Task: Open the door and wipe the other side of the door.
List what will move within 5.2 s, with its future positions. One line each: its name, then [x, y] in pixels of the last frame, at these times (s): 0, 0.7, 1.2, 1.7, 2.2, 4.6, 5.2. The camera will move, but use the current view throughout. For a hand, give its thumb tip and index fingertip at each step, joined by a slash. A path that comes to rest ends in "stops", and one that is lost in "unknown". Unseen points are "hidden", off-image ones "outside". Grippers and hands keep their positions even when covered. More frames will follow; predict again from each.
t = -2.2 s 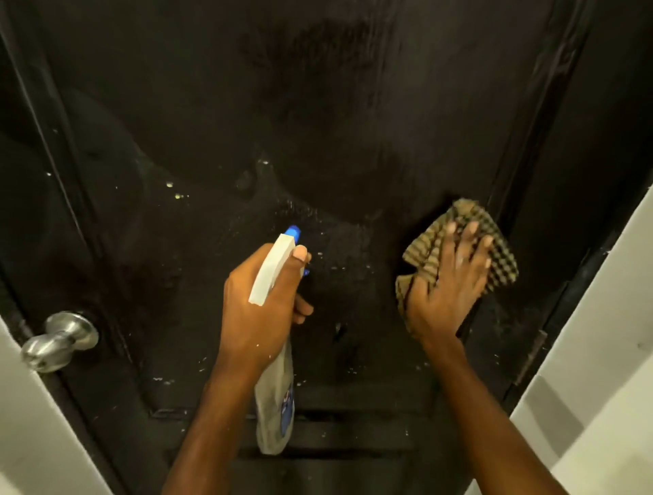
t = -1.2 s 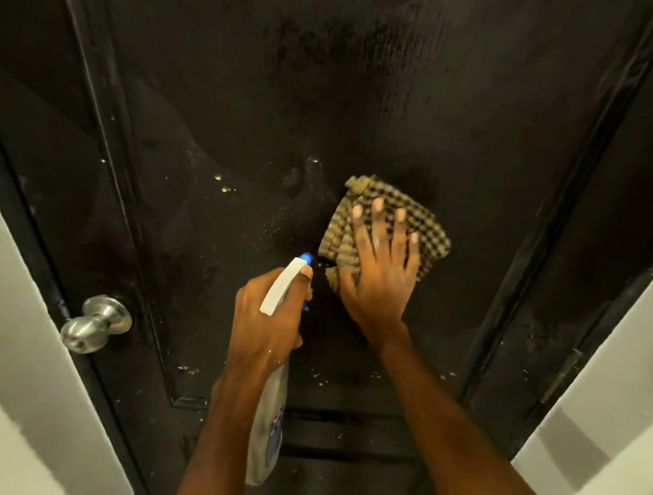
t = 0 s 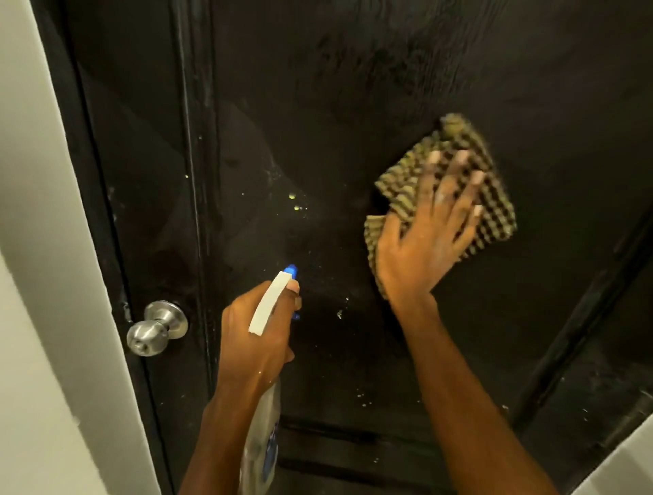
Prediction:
clear spray bottle with white and blue trigger: [265, 386] [217, 370] [166, 361] [156, 373] [144, 358] outside outside
checkered cloth: [443, 198] [397, 227] [397, 206] [359, 272] [331, 274] [152, 73] [144, 192]
left hand: [294, 280]/[294, 290] [257, 270]/[266, 282] [218, 258]/[222, 270] [197, 270]/[206, 273] [203, 243]/[207, 246] outside outside
right hand: [390, 214]/[439, 157] [354, 245]/[390, 195] [360, 212]/[409, 162] [328, 293]/[340, 243] [302, 295]/[310, 247] [130, 107]/[113, 32] [129, 214]/[109, 168]

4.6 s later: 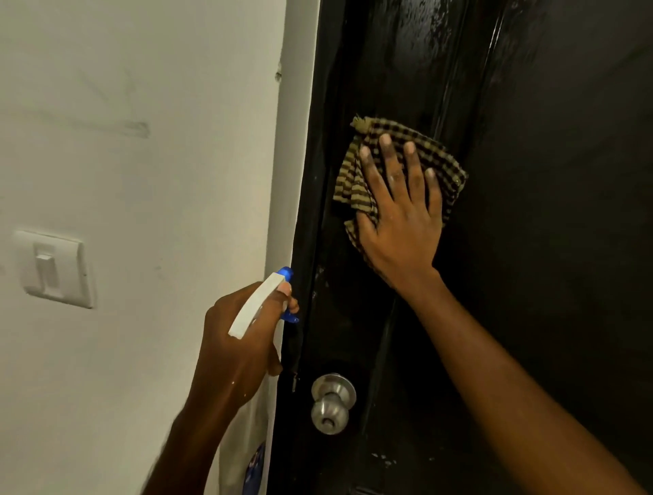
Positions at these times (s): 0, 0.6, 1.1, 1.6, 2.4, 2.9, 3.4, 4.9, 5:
clear spray bottle with white and blue trigger: [251, 398] [221, 389] [226, 374] [239, 327] [297, 327] [309, 312] hidden [475, 350] [498, 365]
checkered cloth: [398, 182] [354, 275] [353, 275] [379, 104] [425, 248] [443, 191] [482, 38] outside outside
left hand: [300, 305]/[307, 291] [267, 271]/[279, 272] [280, 242]/[283, 254] [276, 193]/[291, 208] [350, 219]/[369, 215] [367, 191]/[371, 200] unknown
right hand: [365, 206]/[374, 151] [335, 295]/[324, 253] [330, 299]/[326, 257] [344, 136]/[353, 77] [384, 270]/[414, 220] [407, 200]/[431, 149] [444, 50]/outside outside outside

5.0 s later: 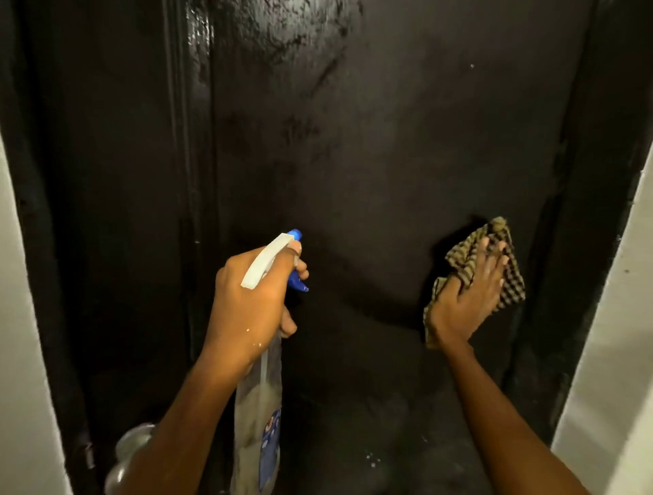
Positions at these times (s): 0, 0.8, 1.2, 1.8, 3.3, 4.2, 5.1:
clear spray bottle with white and blue trigger: [261, 365] [430, 368] [455, 369] [461, 366] [442, 407] outside outside
checkered cloth: [477, 274] [529, 262] [504, 365] [517, 351] [510, 385] [496, 441] [502, 469]
left hand: [289, 248]/[304, 264] [442, 282]/[451, 290] [468, 289]/[483, 297] [477, 286]/[487, 303] [458, 328]/[463, 338] [411, 458]/[415, 476] outside
right hand: [451, 278]/[484, 242] [510, 272]/[535, 234] [497, 368]/[511, 342] [510, 360]/[519, 330] [494, 393]/[510, 362] [503, 437]/[492, 435] [511, 472]/[502, 451]

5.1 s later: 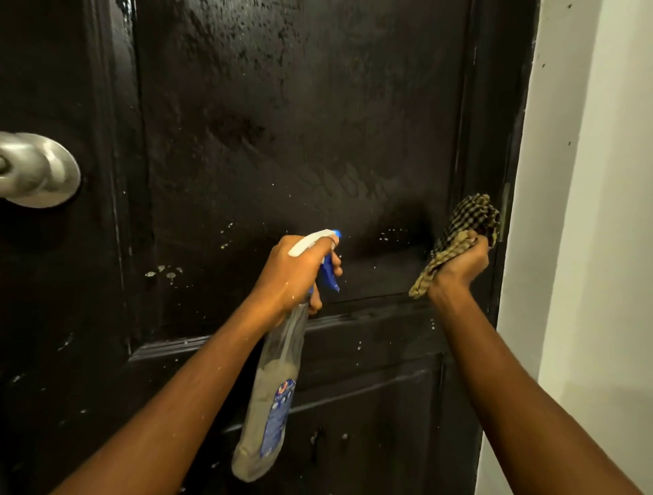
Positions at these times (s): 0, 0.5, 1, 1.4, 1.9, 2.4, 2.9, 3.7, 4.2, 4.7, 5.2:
clear spray bottle with white and blue trigger: [282, 355] [325, 352] [321, 337] [322, 338] [290, 346] [238, 349] [223, 349] [154, 374] [147, 373] [102, 384] [75, 393]
checkered cloth: [461, 239] [475, 239] [391, 255] [413, 211] [415, 205] [377, 255] [324, 266] [289, 280] [260, 244] [274, 148] [223, 276]
left hand: [333, 236]/[339, 265] [373, 246]/[375, 275] [340, 236]/[349, 261] [346, 239]/[355, 264] [314, 242]/[324, 268] [258, 241]/[271, 268] [249, 233]/[260, 261] [167, 245]/[187, 270] [163, 243]/[187, 269] [118, 245]/[143, 277] [77, 242]/[114, 269]
right hand: [470, 234]/[459, 223] [480, 239]/[470, 229] [368, 273]/[374, 233] [388, 216]/[407, 184] [392, 206]/[413, 175] [353, 275]/[353, 235] [300, 294]/[297, 251] [268, 309]/[259, 268] [234, 275]/[227, 227] [235, 160]/[248, 106] [215, 300]/[189, 265]

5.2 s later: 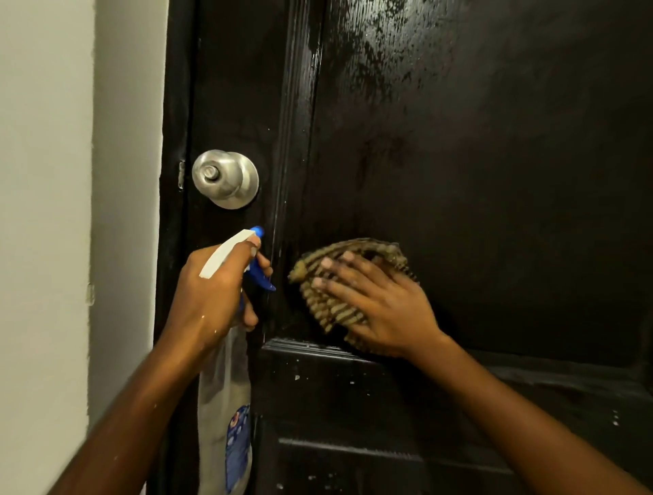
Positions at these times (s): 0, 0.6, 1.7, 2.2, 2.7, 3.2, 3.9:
clear spray bottle with white and blue trigger: [225, 365] [190, 363] [243, 368] [342, 362] [429, 354] [466, 369] [498, 387]
checkered cloth: [351, 290] [312, 278] [377, 249] [584, 302] [617, 278] [637, 373] outside
left hand: [249, 238]/[269, 266] [215, 231]/[234, 259] [268, 252]/[284, 275] [373, 252]/[383, 283] [465, 251]/[472, 281] [506, 267]/[513, 299] [540, 284]/[547, 318]
right hand: [340, 312]/[323, 273] [298, 301]/[292, 278] [342, 278]/[351, 227] [554, 292]/[604, 268] [574, 286]/[607, 238] [603, 369]/[651, 339] outside

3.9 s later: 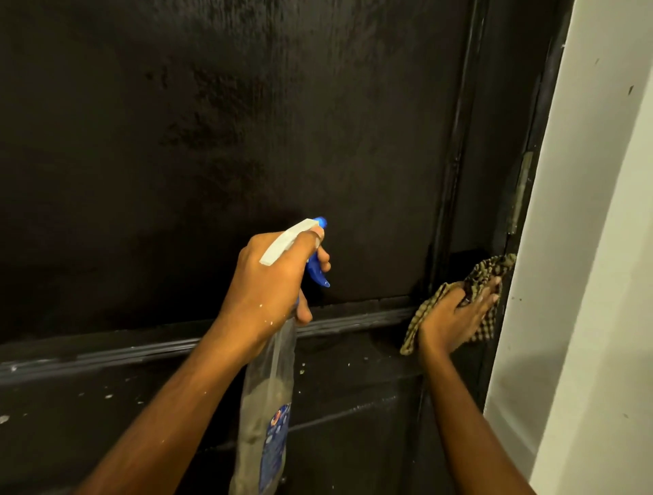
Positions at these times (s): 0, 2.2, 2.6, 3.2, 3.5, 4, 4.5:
clear spray bottle with white and blue trigger: [271, 359] outside outside outside outside outside outside
checkered cloth: [464, 302] [295, 389] [213, 370] [171, 393] [200, 399] [47, 448] [11, 415]
left hand: [314, 226]/[327, 265] [149, 443]/[159, 449] [17, 494]/outside outside outside outside outside
right hand: [463, 287]/[495, 281] [264, 417]/[275, 359] [158, 402]/[201, 337] [124, 424]/[162, 353] [162, 438]/[176, 371] outside outside

